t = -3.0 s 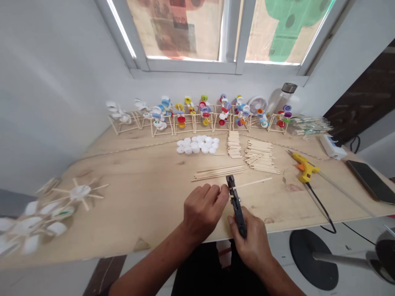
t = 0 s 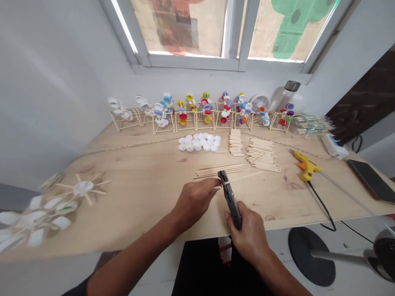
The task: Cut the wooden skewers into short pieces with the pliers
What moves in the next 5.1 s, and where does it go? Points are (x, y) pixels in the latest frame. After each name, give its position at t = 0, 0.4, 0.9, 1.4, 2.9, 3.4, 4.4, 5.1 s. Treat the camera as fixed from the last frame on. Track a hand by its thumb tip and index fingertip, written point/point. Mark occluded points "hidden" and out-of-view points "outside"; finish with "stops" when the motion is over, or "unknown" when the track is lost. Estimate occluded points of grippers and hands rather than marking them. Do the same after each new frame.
black cutting pliers: (230, 200) (232, 205) (234, 209) (230, 203) (232, 210) (231, 204) stops
wooden skewer: (233, 181) (234, 188) (239, 193) (233, 185) (237, 195) (234, 187) (232, 182) (232, 184)
left hand: (216, 189)/(221, 188) (218, 198)/(223, 195) (226, 199)/(212, 214) (217, 194)/(219, 191) (225, 201)/(220, 213) (218, 196)/(221, 195) (218, 189)/(215, 198) (214, 194)/(221, 191)
right hand: (229, 214)/(233, 220) (230, 222)/(234, 224) (234, 225)/(237, 226) (231, 217)/(235, 222) (231, 225)/(235, 227) (230, 220)/(235, 225) (226, 214)/(232, 221) (226, 220)/(232, 224)

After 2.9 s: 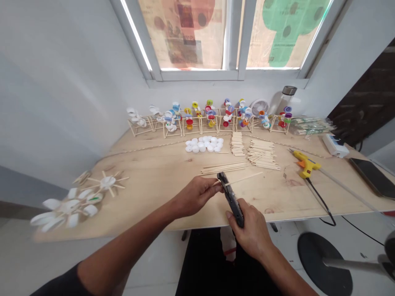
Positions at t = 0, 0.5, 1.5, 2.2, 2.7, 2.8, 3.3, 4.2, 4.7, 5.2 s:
black cutting pliers: (231, 200) (231, 195) (228, 193) (229, 195) (230, 193) (230, 193) (231, 196) (227, 193) (224, 193) (226, 196)
wooden skewer: (233, 183) (232, 178) (230, 174) (230, 175) (230, 174) (229, 174) (229, 175) (226, 172) (221, 174) (191, 181)
left hand: (223, 187)/(219, 199) (218, 185)/(221, 185) (217, 179)/(215, 188) (215, 183)/(221, 182) (215, 182)/(219, 179) (215, 183)/(221, 179) (219, 181)/(220, 191) (216, 176)/(212, 188) (211, 180)/(207, 191) (204, 171)/(203, 178)
right hand: (230, 213)/(234, 215) (229, 209)/(234, 214) (226, 204)/(231, 211) (226, 208)/(231, 213) (226, 207)/(228, 211) (227, 207)/(230, 211) (228, 210)/(232, 213) (225, 204)/(229, 210) (224, 205)/(229, 211) (222, 211)/(225, 218)

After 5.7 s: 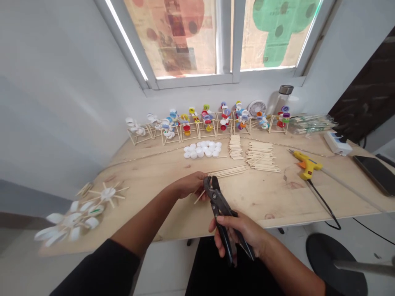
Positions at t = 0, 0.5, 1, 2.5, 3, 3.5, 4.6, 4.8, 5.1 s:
black cutting pliers: (223, 214) (214, 224) (242, 240) hidden (271, 223) (269, 243) (275, 270) (279, 279) (286, 277)
wooden skewer: (201, 196) (216, 194) (221, 192) hidden hidden hidden hidden hidden hidden
left hand: (217, 185)/(211, 192) (219, 188)/(215, 191) (225, 193)/(219, 194) (260, 159)/(264, 156) (262, 159)/(266, 157) (218, 178)/(219, 178) (216, 181)/(220, 179) (217, 181)/(222, 180) (207, 177)/(209, 174)
right hand: (217, 218)/(210, 231) (210, 233)/(200, 246) (238, 256)/(226, 258) unknown

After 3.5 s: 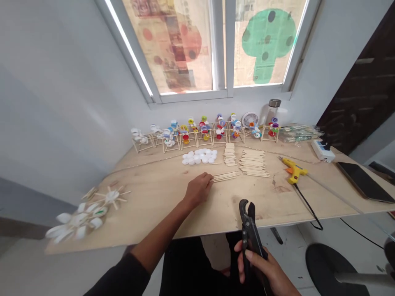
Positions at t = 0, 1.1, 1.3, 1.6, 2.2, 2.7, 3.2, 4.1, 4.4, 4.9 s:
black cutting pliers: (251, 238) (254, 260) (256, 267) (262, 266) (246, 240) (247, 240) (247, 239) (244, 239) (244, 237) (234, 234)
wooden skewer: hidden hidden hidden (210, 178) (181, 179) (183, 179) (185, 178) (186, 180) (194, 181) (216, 208)
left hand: (211, 182)/(212, 182) (209, 185)/(214, 183) (210, 185)/(214, 184) (200, 181)/(203, 179) (186, 186)/(188, 185) (189, 188)/(194, 189) (191, 190)/(193, 192) (191, 191)/(192, 193) (197, 194)/(197, 201) (209, 224)/(202, 235)
right hand: (247, 251)/(238, 250) (246, 275)/(237, 271) (247, 283)/(237, 277) (255, 281)/(244, 274) (239, 253)/(232, 249) (239, 252)/(233, 250) (239, 253)/(233, 250) (236, 252)/(230, 250) (235, 252)/(231, 249) (229, 256)/(226, 246)

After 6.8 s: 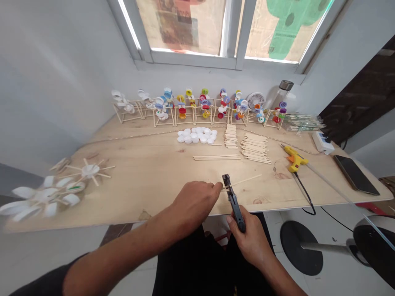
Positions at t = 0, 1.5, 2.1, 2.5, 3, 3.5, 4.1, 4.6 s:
black cutting pliers: (234, 203) (223, 187) (221, 186) (222, 189) (223, 190) (221, 188) (217, 183) (226, 181)
wooden skewer: (231, 185) (222, 165) (219, 168) (221, 169) (224, 171) (221, 169) (207, 167) (203, 168)
left hand: (209, 197)/(218, 193) (208, 167)/(211, 166) (206, 172)/(209, 169) (206, 174)/(212, 170) (208, 177)/(213, 175) (207, 173)/(210, 176) (203, 171)/(208, 168) (203, 166)/(205, 168)
right hand: (228, 217)/(231, 224) (218, 195)/(219, 200) (218, 199)/(219, 202) (214, 205)/(214, 210) (219, 205)/(218, 206) (218, 200)/(221, 203) (219, 193)/(220, 199) (222, 194)/(224, 199)

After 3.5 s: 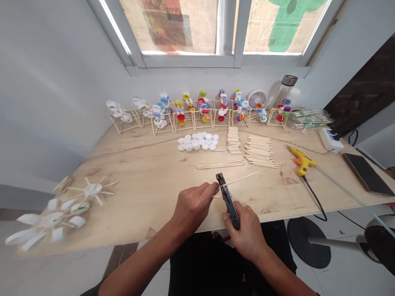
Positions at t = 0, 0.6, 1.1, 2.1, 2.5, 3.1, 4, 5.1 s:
black cutting pliers: (228, 201) (224, 194) (233, 194) (289, 214) (284, 212) (275, 214) (274, 214) (264, 209)
wooden skewer: (228, 184) (212, 182) (208, 183) hidden hidden hidden hidden hidden
short wooden skewer piece: hidden (242, 193) (242, 193) (271, 167) (262, 166) stops
wooden skewer: hidden hidden hidden hidden hidden (219, 164) (199, 152) (201, 183)
left hand: (213, 191)/(216, 192) (209, 186)/(213, 182) (208, 181)/(210, 182) (268, 171)/(267, 172) (242, 172)/(245, 170) (209, 169)/(213, 170) (203, 167)/(204, 163) (207, 191)/(211, 196)
right hand: (226, 215)/(229, 218) (226, 206)/(228, 211) (229, 209)/(232, 214) (276, 221)/(268, 225) (272, 219)/(265, 224) (264, 224)/(256, 223) (263, 222)/(255, 222) (252, 217)/(248, 218)

